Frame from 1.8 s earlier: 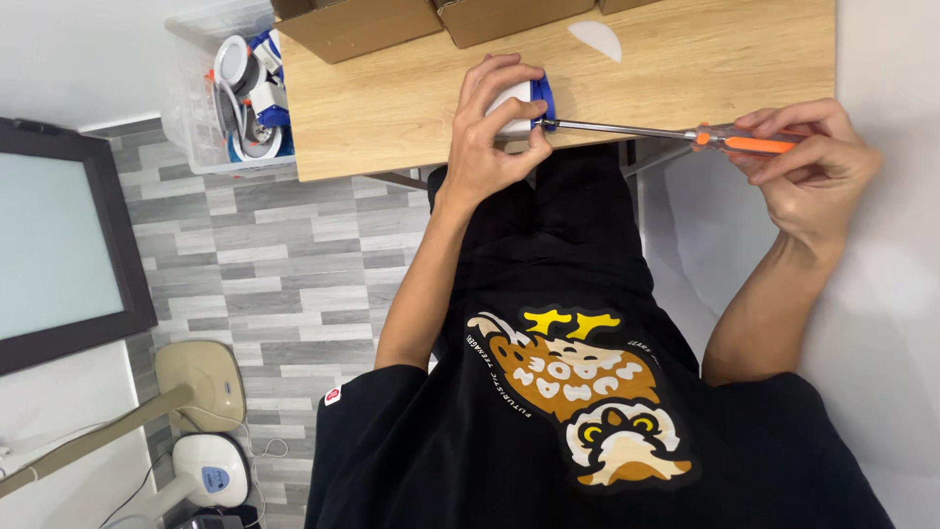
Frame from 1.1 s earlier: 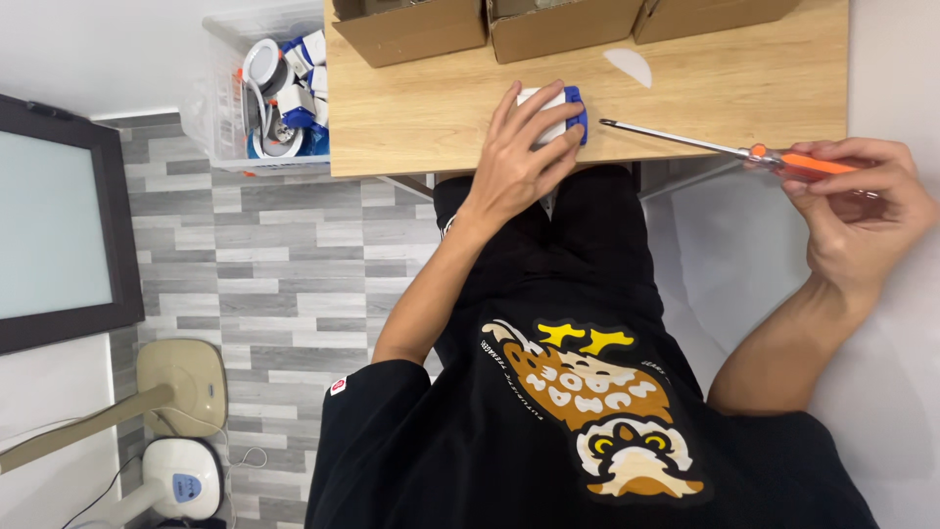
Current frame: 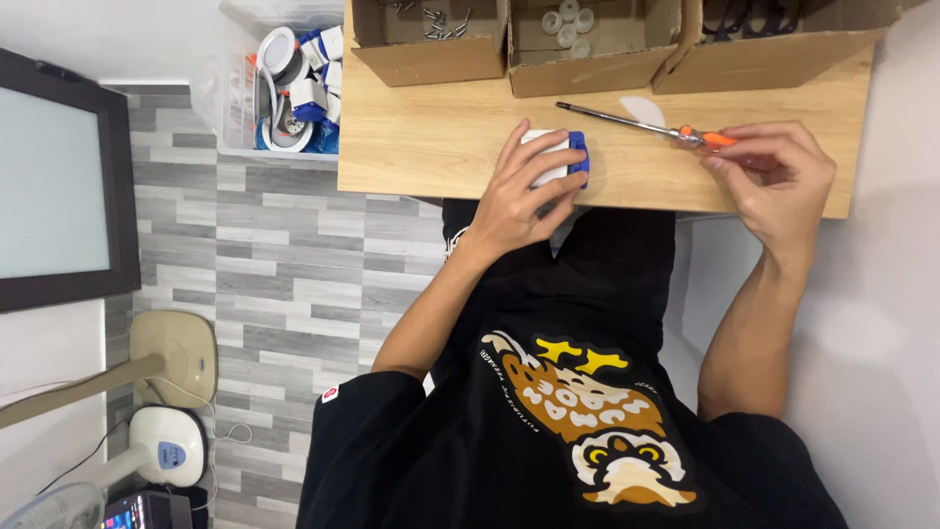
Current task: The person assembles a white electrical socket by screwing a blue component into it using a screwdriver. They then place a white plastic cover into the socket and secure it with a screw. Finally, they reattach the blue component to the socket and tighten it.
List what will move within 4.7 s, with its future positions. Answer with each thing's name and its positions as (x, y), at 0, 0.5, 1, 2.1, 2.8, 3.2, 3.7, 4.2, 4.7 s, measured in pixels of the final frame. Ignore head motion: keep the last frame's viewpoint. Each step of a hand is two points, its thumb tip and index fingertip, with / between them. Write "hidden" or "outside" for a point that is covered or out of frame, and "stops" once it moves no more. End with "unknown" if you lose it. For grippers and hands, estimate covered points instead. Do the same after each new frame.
white socket housing: (548, 157) (544, 161) (546, 154) (545, 149) (549, 153) (553, 156) (555, 160) (530, 154) (526, 153)
blue and black socket component: (579, 159) (577, 158) (577, 144) (574, 132) (571, 147) (570, 146) (568, 147) (576, 150) (587, 155)
left hand: (578, 190)/(584, 182) (573, 183)/(578, 180) (575, 179)/(576, 169) (571, 169)/(576, 157) (561, 171)/(571, 150) (560, 171)/(568, 142) (569, 183)/(567, 141) (546, 174)/(538, 129) (568, 136)/(584, 130)
right hand: (707, 152)/(724, 149) (711, 151)/(718, 152) (581, 172)/(578, 163) (585, 160)/(589, 161) (571, 102)/(560, 101) (500, 5)/(466, 13) (557, 182)/(562, 132) (566, 180)/(582, 113) (579, 184)/(608, 109)

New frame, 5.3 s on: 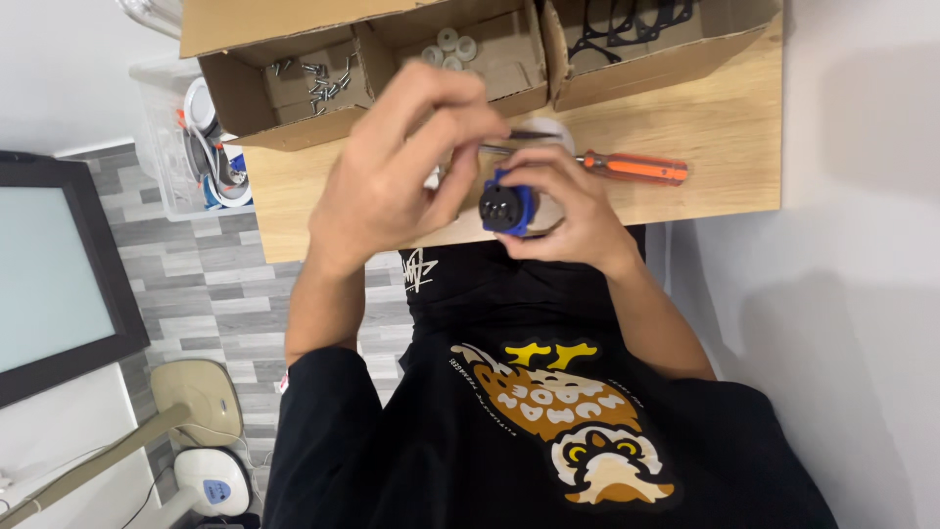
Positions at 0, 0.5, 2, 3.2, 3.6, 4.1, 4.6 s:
orange-handled screwdriver: (582, 160) (582, 160) (650, 11) outside outside outside outside
blue and black socket component: (507, 206) (542, 183) outside (145, 9) (177, 1) outside (200, 47)
black rubber gasket: (492, 145) (616, 15) hidden hidden hidden hidden hidden
left hand: (463, 126)/(487, 122) (614, 20)/outside (206, 88)/outside outside outside outside outside
right hand: (497, 231)/(504, 181) (522, 215)/(552, 158) outside outside/(617, 43) outside/(614, 13) outside/(729, 7) (530, 4)/(575, 76)

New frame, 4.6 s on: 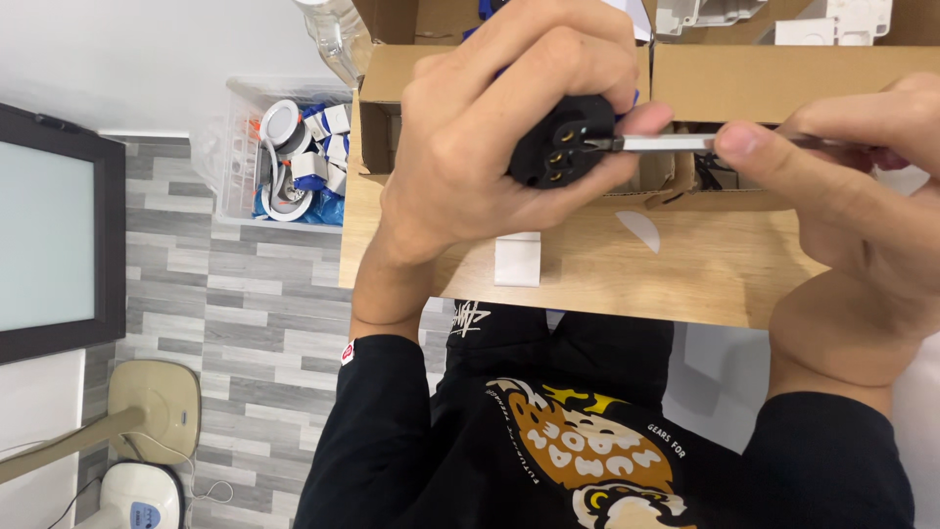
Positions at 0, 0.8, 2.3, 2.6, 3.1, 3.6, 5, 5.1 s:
orange-handled screwdriver: (801, 143) (774, 140) (654, 133) (835, 71) (858, 99) (785, 134) (809, 145) (809, 149)
blue and black socket component: (564, 138) (555, 124) (554, 108) (499, 67) (621, 83) (661, 63) (682, 94) (687, 102)
left hand: (651, 99)/(618, 101) (620, 64)/(608, 112) (636, 66)/(587, 79) (592, 83)/(526, 23) (662, 161)/(639, 22) outside/(709, 37) outside/(689, 61) (685, 24)/(698, 64)
right hand: (750, 149)/(764, 204) (761, 118)/(706, 129) (733, 99)/(670, 118) (857, 95)/(856, 26) (782, 81)/(829, 16) (625, 166)/outside (708, 195)/(725, 34) (647, 160)/(740, 32)

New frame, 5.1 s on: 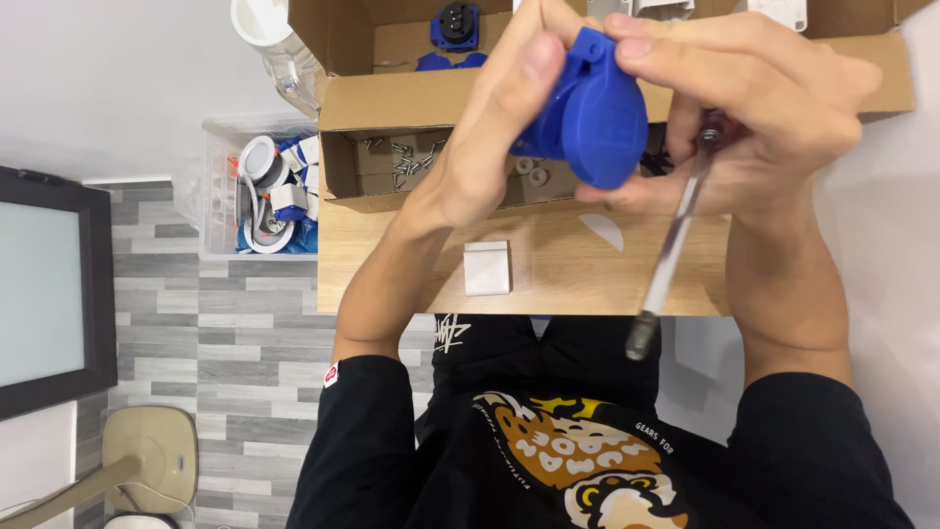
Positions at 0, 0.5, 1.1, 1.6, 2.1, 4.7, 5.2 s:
orange-handled screwdriver: (707, 144) (721, 146) (738, 128) (722, 130) (702, 147) (576, 240) (708, 175)
white socket housing: (488, 267) (488, 267) (488, 267) (488, 267) (488, 267) (492, 260) (615, 121)
blue and black socket component: (587, 112) (598, 81) (591, 69) (534, 54) (410, 46) (416, 41) (411, 37)
left hand: (547, 47)/(589, 77) (628, 129)/(628, 18) (598, 136)/outside (545, 102)/outside (364, 1)/(408, 10) (430, 19)/outside (563, 126)/(570, 11)
right hand: (572, 167)/(631, 47) (593, 184)/(666, 9) (632, 66)/(661, 28) (625, 79)/outside (598, 104)/(624, 51) (512, 311)/(483, 257) (576, 159)/(624, 65)

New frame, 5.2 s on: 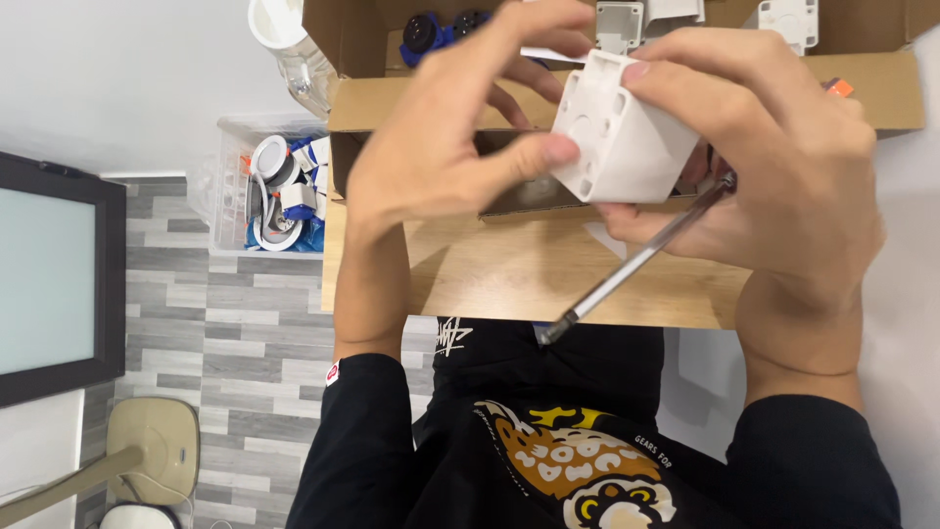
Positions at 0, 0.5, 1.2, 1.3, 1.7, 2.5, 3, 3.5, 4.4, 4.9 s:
orange-handled screwdriver: (720, 188) (739, 178) (738, 165) (742, 167) (761, 170) (765, 162) (754, 177) (739, 191) (751, 280) (624, 314)
white socket housing: (624, 132) (619, 125) (628, 108) (633, 111) (621, 114) (620, 103) (612, 94) (606, 89) (520, 247) (501, 283)
left hand: (573, 135)/(583, 19) (631, 207)/(624, 16) (602, 233)/outside (591, 206)/outside (613, 209)/(533, 10) (608, 247)/(549, 13) (496, 127)/(586, 14) (526, 113)/(579, 37) unknown
right hand: (585, 168)/(636, 74) (594, 175)/(709, 81) (618, 139)/(678, 45) (623, 121)/(703, 71) (608, 198)/(757, 27) (641, 171)/(712, 32) (643, 152)/(703, 65) (657, 160)/(698, 102) (648, 265)/(699, 224) (583, 302)/(608, 261)

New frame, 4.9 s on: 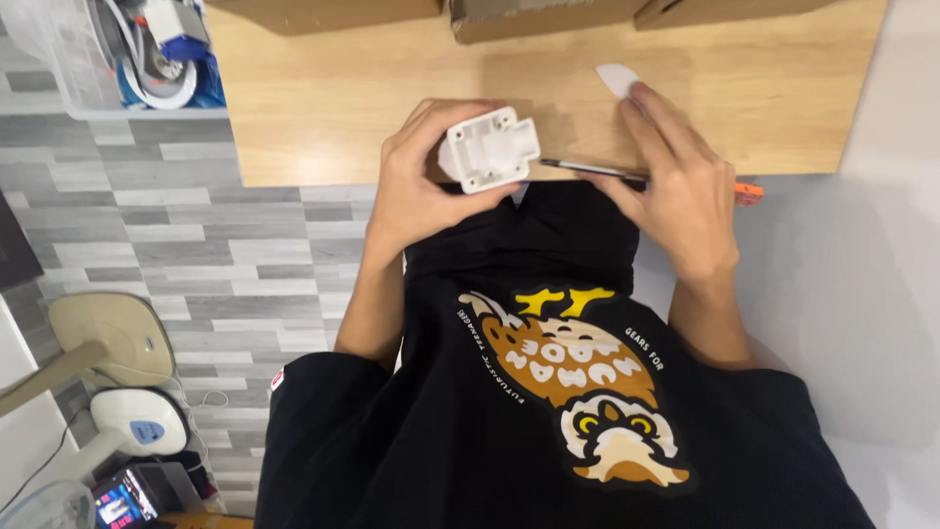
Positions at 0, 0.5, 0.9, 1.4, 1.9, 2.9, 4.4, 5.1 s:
orange-handled screwdriver: (640, 181) (693, 229) (678, 227) (658, 186) (622, 170) (613, 170) (612, 167) (602, 166)
white socket housing: (489, 150) (515, 155) (530, 157) (560, 167) (553, 168) stops
white semicircular piece: (617, 79) (638, 185) (620, 190) (590, 155) (553, 154) (547, 153) stops
left hand: (519, 185)/(489, 110) (536, 183)/(512, 120) (547, 186)/(524, 120) (577, 189)/(554, 126) (574, 185)/(554, 126) stops
right hand: (588, 167)/(627, 109) (660, 186)/(658, 186) (615, 220)/(634, 188) (595, 154)/(601, 144) (556, 147)/(566, 141) (553, 142)/(557, 144) (554, 138)/(557, 143) (550, 137)/(549, 137)

